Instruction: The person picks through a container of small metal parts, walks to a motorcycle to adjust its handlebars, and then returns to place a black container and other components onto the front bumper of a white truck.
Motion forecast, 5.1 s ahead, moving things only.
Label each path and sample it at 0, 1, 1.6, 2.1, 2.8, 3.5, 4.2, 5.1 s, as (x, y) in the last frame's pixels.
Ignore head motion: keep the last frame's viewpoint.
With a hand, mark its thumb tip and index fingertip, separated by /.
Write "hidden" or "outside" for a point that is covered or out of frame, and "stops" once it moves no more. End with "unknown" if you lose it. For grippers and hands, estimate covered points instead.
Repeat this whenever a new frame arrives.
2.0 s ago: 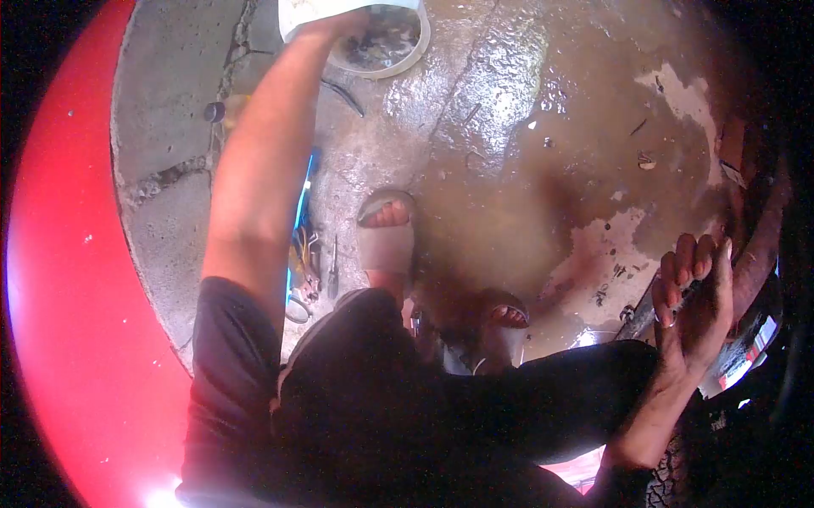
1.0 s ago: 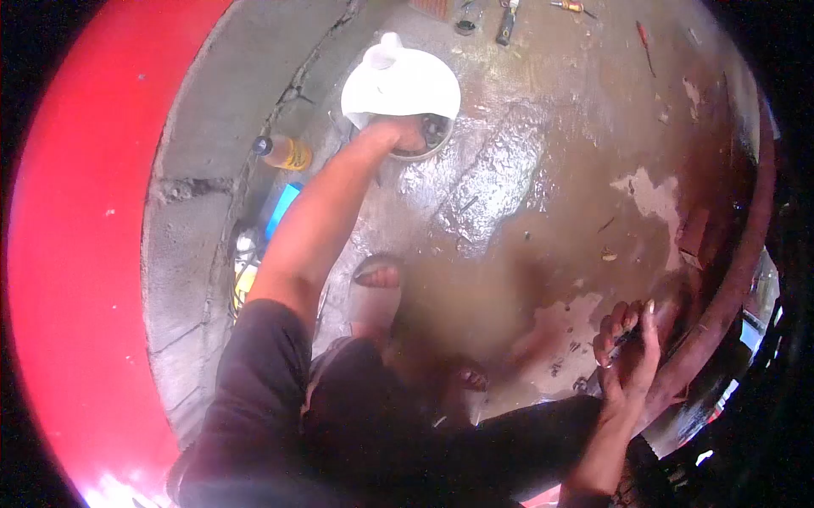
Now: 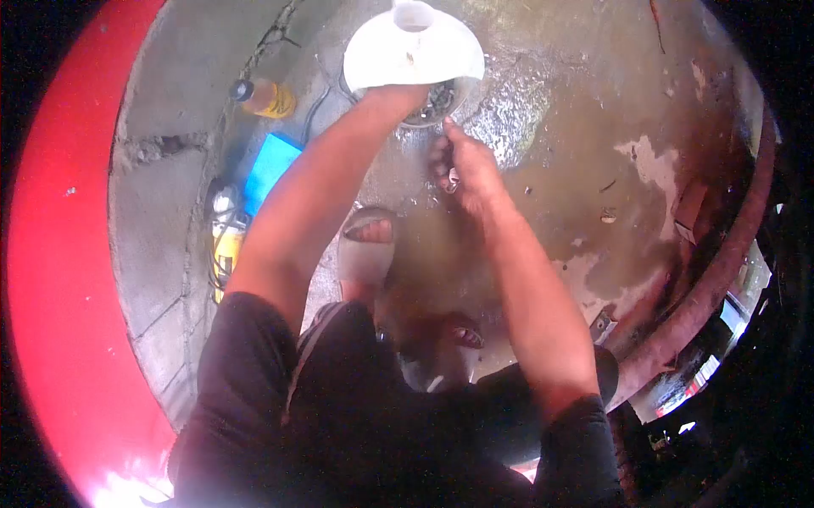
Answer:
white cut-open plastic jug of metal parts: (415, 63) (413, 71) (413, 74) (420, 45) stops
handful of dark bolts and metal rings: (450, 175) (432, 162) (440, 166) (492, 223) (481, 255) (487, 255) stops
left hand: (440, 61)/(425, 31) (452, 104)/(442, 111) (446, 90)/(448, 96) (404, 150)/(416, 167) (347, 161)/(348, 150) (374, 133)/(392, 111) (354, 141)/(350, 130) (382, 103)/(376, 95)
right hand: (449, 118)/(442, 141) (452, 116)/(424, 137) (459, 122)/(430, 140) (501, 172)/(479, 198) (488, 211)/(470, 227) (495, 217)/(477, 228) stops

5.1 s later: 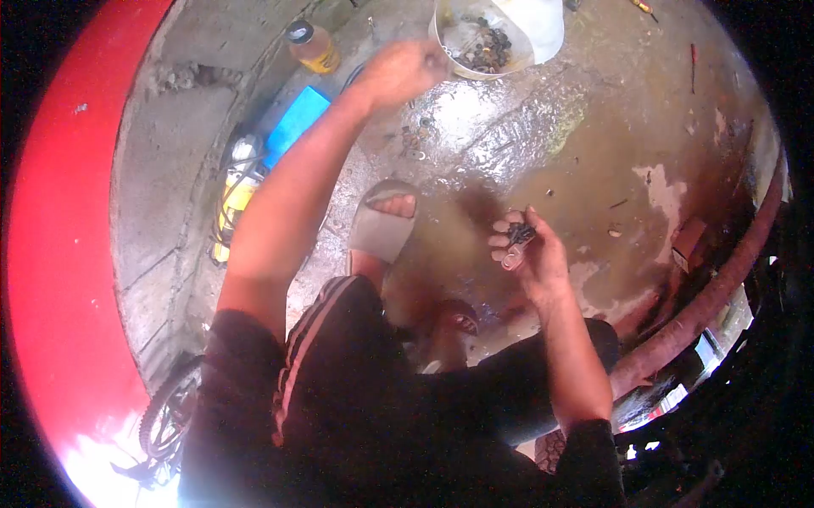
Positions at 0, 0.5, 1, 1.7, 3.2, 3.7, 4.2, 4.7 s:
left hand: (441, 79)/(434, 70) (430, 116)/(424, 106) (411, 154)/(416, 136) (450, 64)/(443, 54) (415, 133)/(417, 115) (413, 124)/(419, 112) (409, 122)/(409, 112) (403, 111)/(407, 97)

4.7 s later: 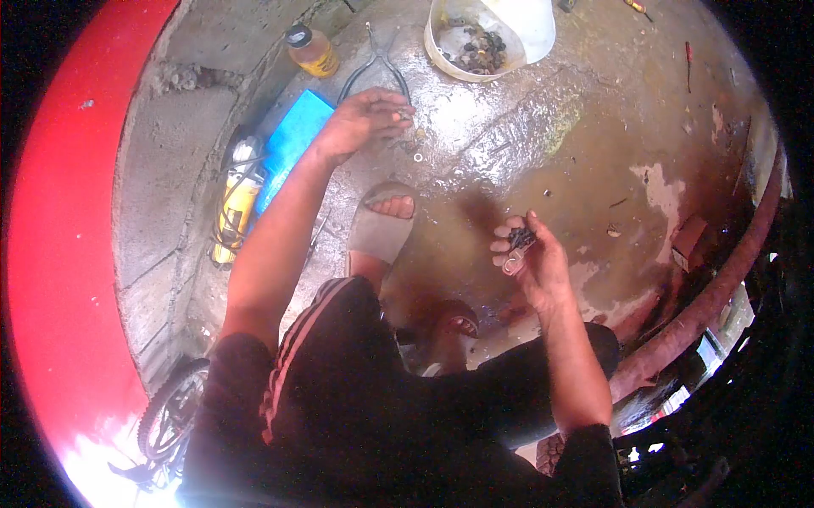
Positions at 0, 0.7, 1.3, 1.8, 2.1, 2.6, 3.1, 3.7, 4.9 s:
left hand: (399, 112)/(404, 99) (394, 113)/(405, 97) (393, 109)/(397, 102) (400, 112)/(396, 102) (391, 148)/(386, 135) (383, 140)/(381, 132) (391, 129)/(393, 120) (415, 123)/(416, 107) (416, 121)/(414, 113)

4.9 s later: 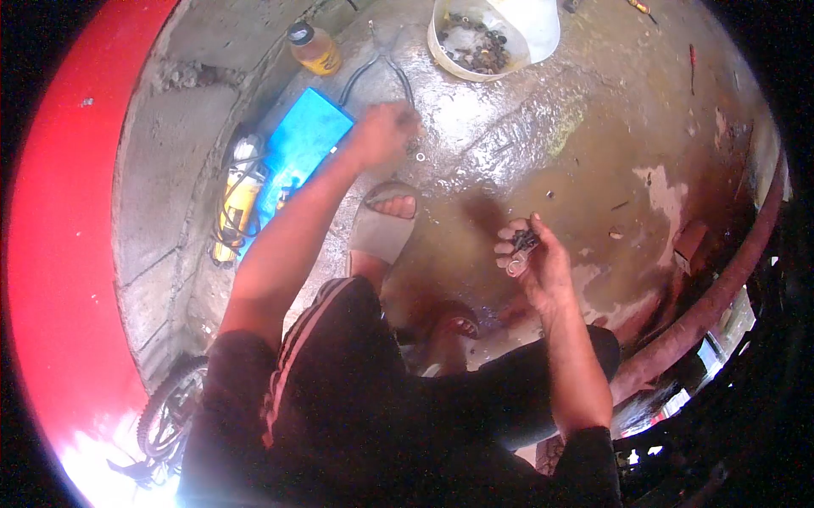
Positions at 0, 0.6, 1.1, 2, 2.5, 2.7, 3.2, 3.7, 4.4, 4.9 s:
left hand: (418, 120)/(417, 112) (403, 152)/(413, 137) (399, 151)/(410, 140) (424, 158)/(427, 148) (472, 191)/(473, 176) (404, 125)/(403, 115) (421, 125)/(421, 117) (508, 247)/(511, 231) (393, 138)/(402, 127) (393, 141)/(394, 126)

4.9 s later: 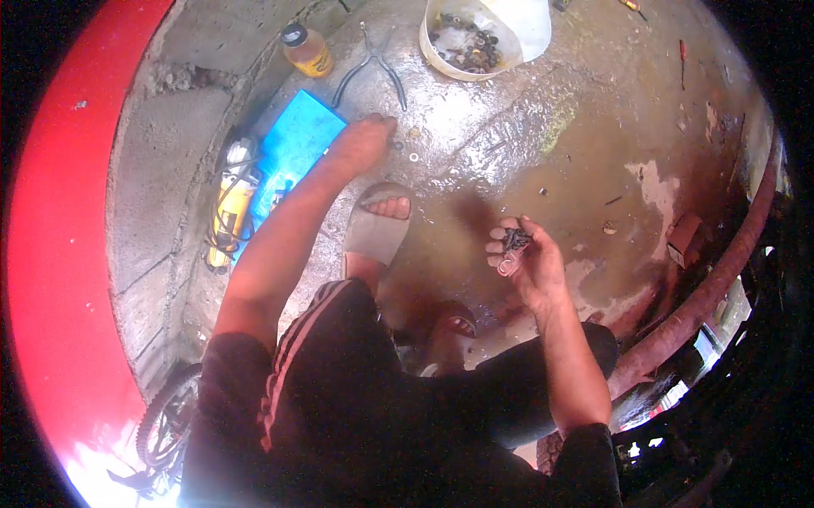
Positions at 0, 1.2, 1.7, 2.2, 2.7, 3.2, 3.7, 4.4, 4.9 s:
handful of dark bolts and metal rings: (514, 248) (517, 247) (495, 211) (502, 180) (522, 219) (538, 258) (536, 237) (526, 229) (531, 265)
left hand: (385, 142)/(387, 127) (411, 151)/(414, 148) (489, 174)/(490, 160) (488, 149)/(492, 137) (502, 177)/(513, 165) (461, 39)/(469, 36) (527, 184)/(536, 171) (526, 224)/(530, 215) (477, 29)/(479, 26)
right hand: (526, 215)/(505, 219) (530, 213)/(512, 219) (512, 179)/(493, 176) (521, 150)/(500, 146) (519, 151)/(499, 144) (555, 223)/(530, 227) (563, 209)/(537, 202) (543, 190)/(519, 178) (549, 233)/(525, 241)

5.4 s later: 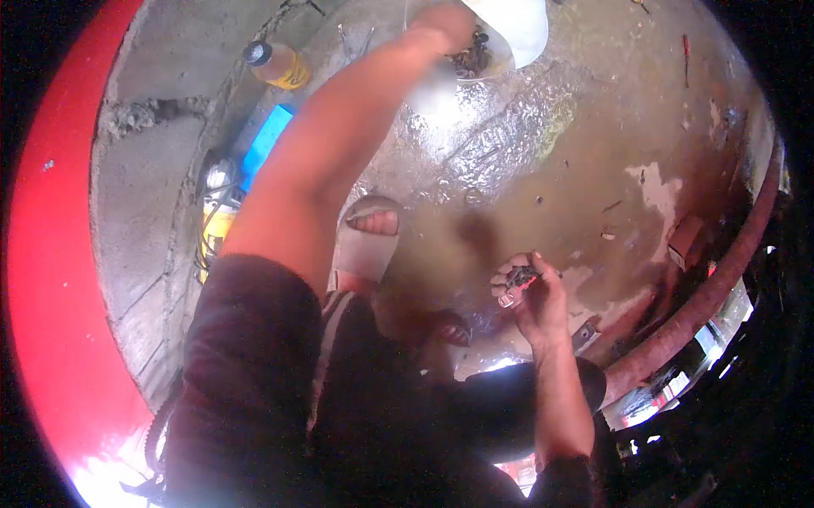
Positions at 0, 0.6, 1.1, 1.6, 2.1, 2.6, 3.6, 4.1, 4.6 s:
left hand: (493, 9)/outside (469, 27)/(476, 11) (473, 21)/(475, 2) (454, 41)/(451, 35) (480, 30)/(489, 14) (472, 34)/(477, 22) (463, 43)/(458, 32) (473, 106)/(469, 101) (532, 301)/(538, 290)
right hand: (538, 250)/(513, 259) (536, 250)/(513, 260) (538, 249)/(514, 260) (538, 247)/(513, 257) (538, 246)/(513, 256) (539, 248)/(515, 256) (540, 245)/(514, 254) (541, 241)/(515, 243) (519, 258)/(510, 250)

